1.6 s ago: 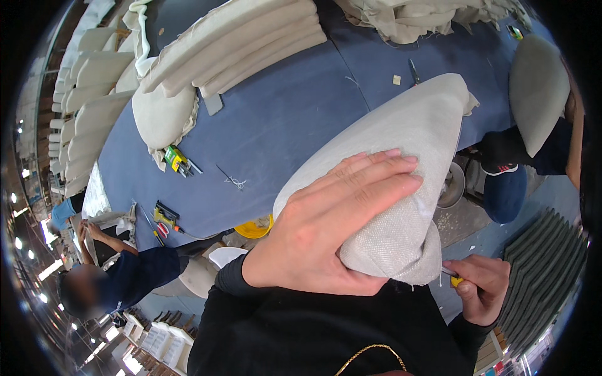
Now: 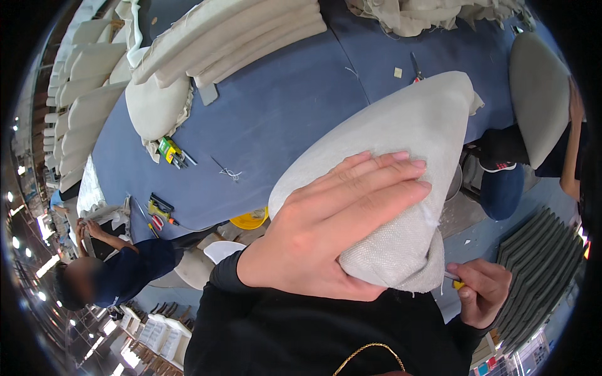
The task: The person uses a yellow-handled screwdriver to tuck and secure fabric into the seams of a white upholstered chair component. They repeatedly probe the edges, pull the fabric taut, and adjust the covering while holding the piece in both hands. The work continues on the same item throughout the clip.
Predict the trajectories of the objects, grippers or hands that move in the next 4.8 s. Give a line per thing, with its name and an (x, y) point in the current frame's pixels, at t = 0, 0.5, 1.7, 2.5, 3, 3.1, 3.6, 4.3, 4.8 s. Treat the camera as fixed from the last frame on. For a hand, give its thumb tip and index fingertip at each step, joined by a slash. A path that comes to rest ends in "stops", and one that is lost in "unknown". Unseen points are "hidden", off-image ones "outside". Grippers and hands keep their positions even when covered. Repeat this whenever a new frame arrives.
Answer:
white upholstered chair back: (390, 164) (390, 170) (401, 177) (433, 172) (439, 168) (439, 164) (438, 162) (431, 165) (402, 167)
yellow-handled screwdriver: (456, 282) (463, 283) (475, 246) (473, 214) (478, 201) (490, 188) (479, 187) (486, 195) (536, 221)
left hand: (384, 269)/(414, 185) (389, 287)/(413, 196) (386, 287)/(416, 208) (386, 285)/(435, 241) (411, 266)/(466, 248) (425, 255)/(477, 238) (428, 249)/(473, 212) (446, 241)/(483, 172) (398, 199)/(430, 134)
right hand: (458, 287)/(452, 265) (455, 297)/(458, 264) (465, 241)/(475, 242) (447, 241)/(423, 178) (459, 231)/(423, 163) (459, 225)/(422, 159) (465, 214)/(425, 151) (476, 212)/(445, 148) (537, 227)/(525, 221)

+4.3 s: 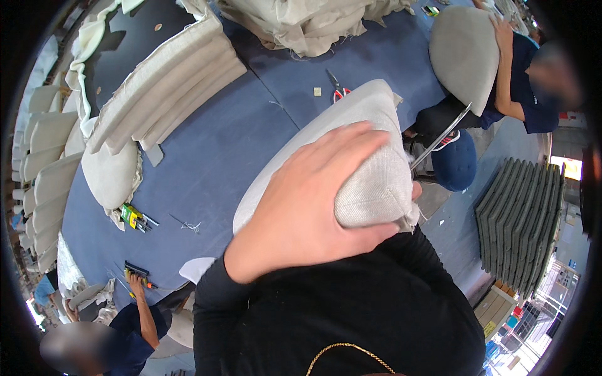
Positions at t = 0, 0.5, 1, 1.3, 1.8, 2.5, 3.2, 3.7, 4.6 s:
white upholstered chair back: (343, 160) (309, 169) (213, 166) (175, 164) (209, 147) (216, 160) (238, 175) (269, 175) (264, 183)
yellow-handled screwdriver: (414, 165) (466, 161) (334, 138) (262, 81) (268, 180) (251, 196) (231, 241) (241, 254) (233, 270)
left hand: (375, 216)/(382, 143) (320, 198)/(319, 132) (228, 178)/(220, 128) (269, 136)/(231, 99) (278, 187)/(266, 175) (258, 198)/(243, 194) (240, 242)/(220, 226) (253, 254)/(228, 243) (243, 270)/(227, 260)
right hand: (409, 184)/(360, 142) (472, 167)/(453, 167) (312, 149)/(237, 99) (208, 104)/(188, 64) (212, 74)/(220, 69) (279, 126)/(223, 90) (311, 218)/(272, 132) (336, 227)/(319, 148) (335, 258)/(294, 168)

